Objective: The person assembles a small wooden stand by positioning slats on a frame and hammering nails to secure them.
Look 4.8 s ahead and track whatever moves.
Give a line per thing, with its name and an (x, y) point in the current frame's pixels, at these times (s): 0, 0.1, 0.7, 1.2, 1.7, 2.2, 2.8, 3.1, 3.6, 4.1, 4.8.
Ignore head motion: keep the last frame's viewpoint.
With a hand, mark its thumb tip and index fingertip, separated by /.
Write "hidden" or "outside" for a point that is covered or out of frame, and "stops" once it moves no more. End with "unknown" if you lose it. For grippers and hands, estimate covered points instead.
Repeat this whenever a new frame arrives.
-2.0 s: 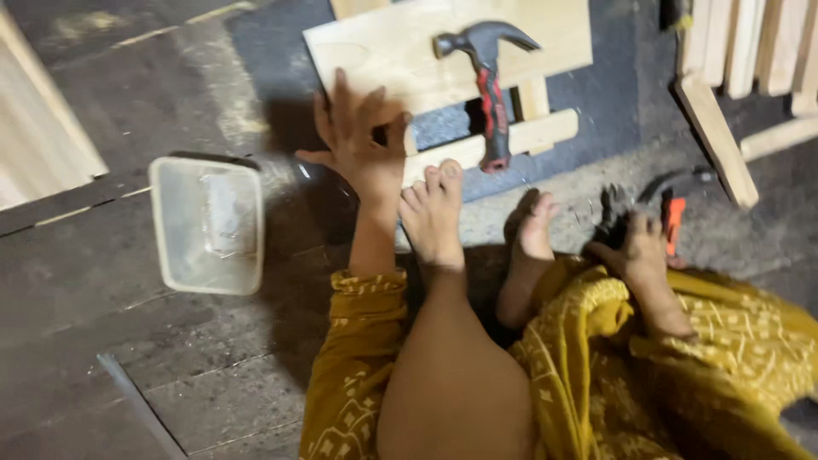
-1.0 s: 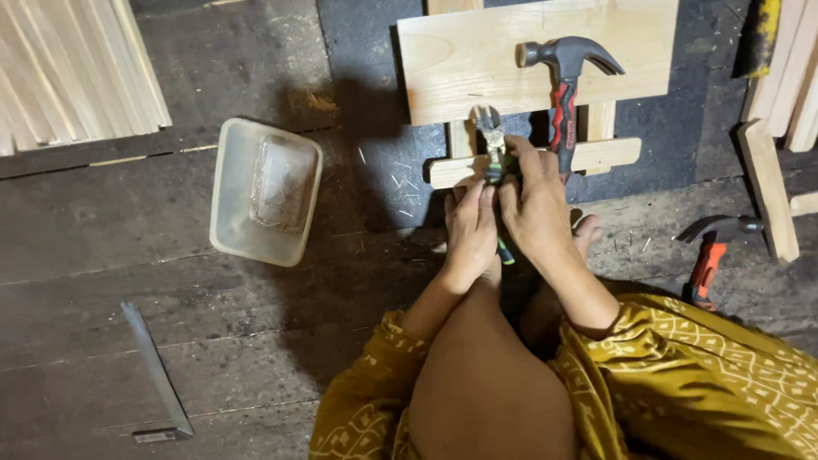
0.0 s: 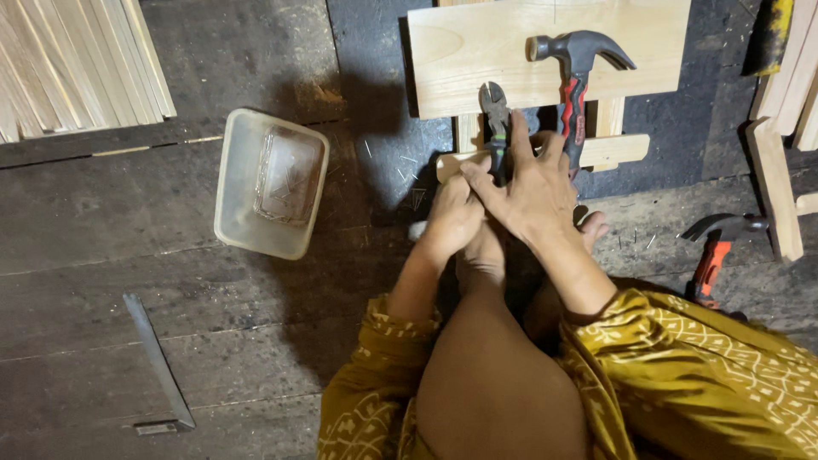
claw hammer with red and black handle: (575, 87) (575, 87) (575, 87) (575, 87) (575, 87) (575, 87) (575, 87) (575, 87) (575, 87) (579, 87) (585, 105)
green and black cutting pliers: (498, 138) (498, 134) (545, 147) (559, 167) (548, 177) (651, 207) (663, 212) stops
small thin metal nail: hidden hidden hidden hidden (495, 119) (477, 110) (538, 167) (550, 134) (543, 130) (491, 99) (491, 84)
left hand: (480, 176)/(490, 171) (460, 178)/(465, 174) (426, 152)/(444, 85) (482, 111)/(493, 97) (495, 118)/(492, 117) (472, 119)/(481, 125) (530, 166)/(539, 169) (501, 128)/(516, 117) (532, 133)/(537, 113) (487, 96)/(493, 99) (483, 82)/(491, 89)
right hand: (464, 172)/(518, 116) (455, 166)/(527, 105) (527, 158)/(526, 132) (558, 199)/(525, 160) (558, 179)/(523, 135) (671, 213)/(658, 189) (550, 176)/(557, 150) (559, 125)/(575, 104) (552, 120)/(566, 88) (551, 119)/(596, 94) (572, 143)/(589, 130)

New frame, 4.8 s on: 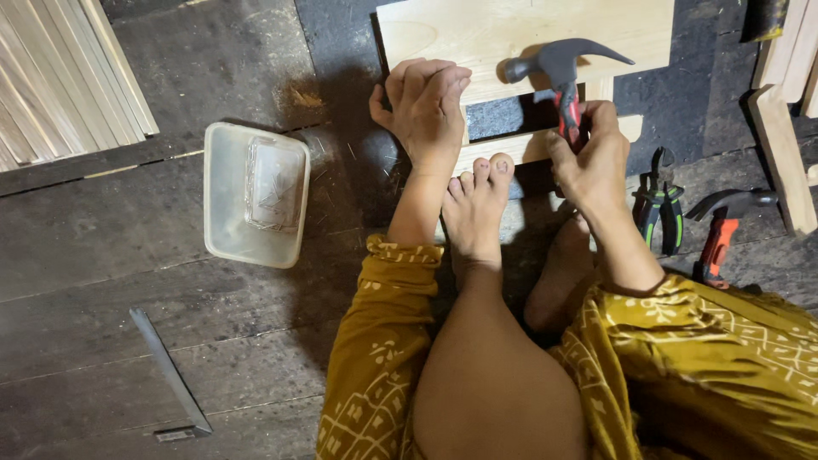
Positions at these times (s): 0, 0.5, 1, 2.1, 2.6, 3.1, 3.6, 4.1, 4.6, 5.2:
claw hammer with red and black handle: (566, 95) (559, 96) (568, 96) (548, 99) (530, 104) (526, 102) (533, 95) (529, 99) (525, 96) (551, 79)
left hand: (458, 80)/(468, 86) (467, 82)/(467, 82) (472, 81)/(474, 83) (438, 99)/(430, 60) stops
right hand: (556, 135)/(573, 121) (552, 137)/(568, 122) (560, 127)/(572, 112) (546, 139)/(552, 116) (530, 142)/(535, 110) (529, 141)/(539, 122) (533, 134)/(537, 112) (532, 134)/(534, 117) (530, 131)/(536, 107) (546, 124)/(551, 97)

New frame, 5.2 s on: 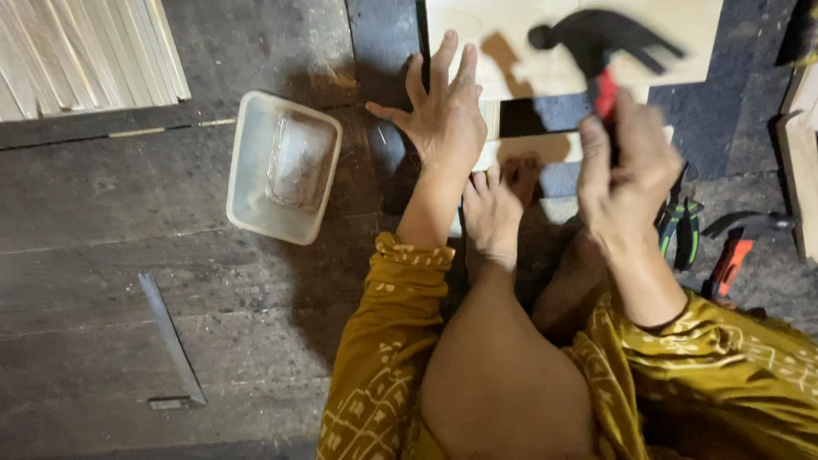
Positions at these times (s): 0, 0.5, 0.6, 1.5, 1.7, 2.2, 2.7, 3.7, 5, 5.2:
claw hammer with red and black handle: (603, 79) (589, 87) (616, 84) (567, 97) (621, 106) (627, 98) (624, 96) (611, 103) (554, 106) (566, 92)
left hand: (475, 94)/(473, 50) (473, 94)/(474, 51) (473, 94)/(473, 51) (473, 96)/(475, 52) (465, 111)/(475, 56) (472, 98)/(475, 53) stops
right hand: (593, 123)/(599, 97) (585, 122)/(589, 98) (605, 118)/(599, 111) (570, 131)/(581, 101) (600, 134)/(594, 115) (605, 128)/(610, 111) (606, 129)/(604, 123) (599, 130)/(598, 118) (569, 134)/(570, 110) (570, 129)/(578, 104)

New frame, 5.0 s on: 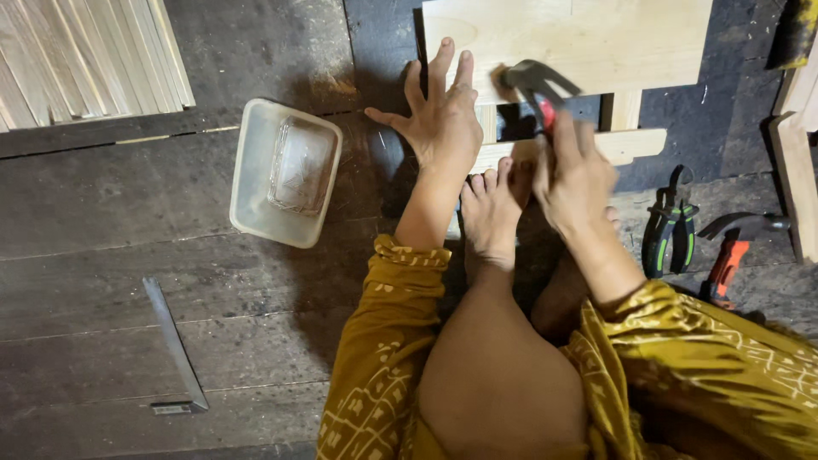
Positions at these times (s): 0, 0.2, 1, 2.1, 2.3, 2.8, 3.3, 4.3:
claw hammer with red and black handle: (544, 109) (556, 95) (609, 117) (551, 110) (573, 136) (643, 161) (642, 160) (667, 119)
left hand: (467, 101)/(471, 57) (468, 98)/(472, 58) (466, 104)/(470, 59) (470, 98)/(467, 59) (447, 104)/(442, 77) (295, 184)/(276, 182) (302, 180)/(300, 175) (523, 71)/(520, 36)
right hand: (560, 136)/(560, 112) (560, 131)/(568, 107) (585, 140)/(586, 117) (550, 143)/(565, 111) (570, 160)/(577, 140) (630, 179)/(636, 178) (633, 172)/(636, 181) (647, 135)/(652, 143)

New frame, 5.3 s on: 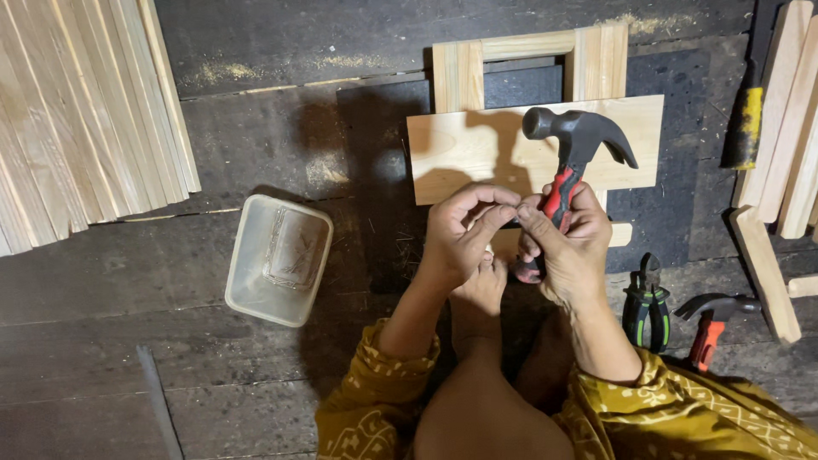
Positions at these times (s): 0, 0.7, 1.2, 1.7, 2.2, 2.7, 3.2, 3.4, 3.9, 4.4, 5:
claw hammer with red and black handle: (564, 183) (606, 178) (593, 180) (575, 159) (525, 143) (544, 158) (567, 146) (512, 144) (548, 152) (570, 152) (562, 141)
small thin metal nail: (518, 208) (480, 112) (481, 113) (484, 116) (475, 115) hidden hidden hidden hidden hidden hidden
left hand: (511, 208)/(513, 200) (476, 111)/(477, 116) (473, 111)/(477, 114) (479, 117)/(475, 120) (469, 121)/(473, 120) (461, 125)/(471, 110) (477, 157)/(454, 122) stops
right hand: (522, 207)/(547, 196) (582, 201)/(588, 194) (575, 198)/(579, 196) (575, 182)/(575, 177) (535, 162)/(535, 146) (544, 183)/(544, 164) (563, 170)/(554, 159) (520, 171)/(526, 145) (546, 176)/(537, 162) (563, 176)/(553, 156) (559, 173)/(558, 154)

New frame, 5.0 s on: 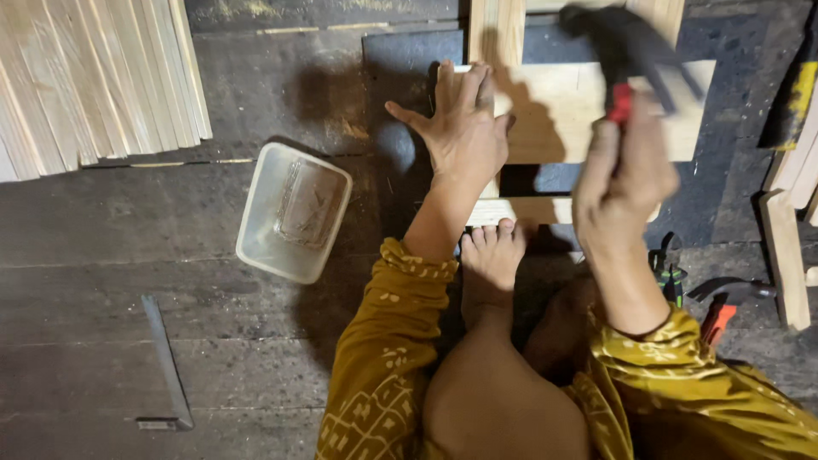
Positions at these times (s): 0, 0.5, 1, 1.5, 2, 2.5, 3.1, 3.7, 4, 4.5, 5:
claw hammer with red and black handle: (619, 93) (565, 94) (554, 102) (606, 138) (643, 132) (585, 88) (577, 91) (573, 86) (570, 103) (550, 98) (603, 210)
left hand: (512, 121)/(492, 77) (513, 122)/(492, 75) (514, 119)/(491, 72) (513, 119)/(489, 71) (513, 117)/(492, 73) (512, 121)/(492, 76) (513, 120)/(490, 74) (513, 119)/(491, 73) (513, 119)/(490, 75) (513, 118)/(489, 74) (307, 196)/(308, 178)
right hand: (611, 129)/(612, 109) (569, 124)/(569, 99) (553, 130)/(561, 106) (589, 155)/(608, 132) (627, 153)/(608, 143) (583, 118)/(561, 115) (576, 116)/(556, 110) (576, 112)/(557, 114) (573, 134)/(563, 129) (551, 128)/(551, 109) (599, 219)/(596, 210)

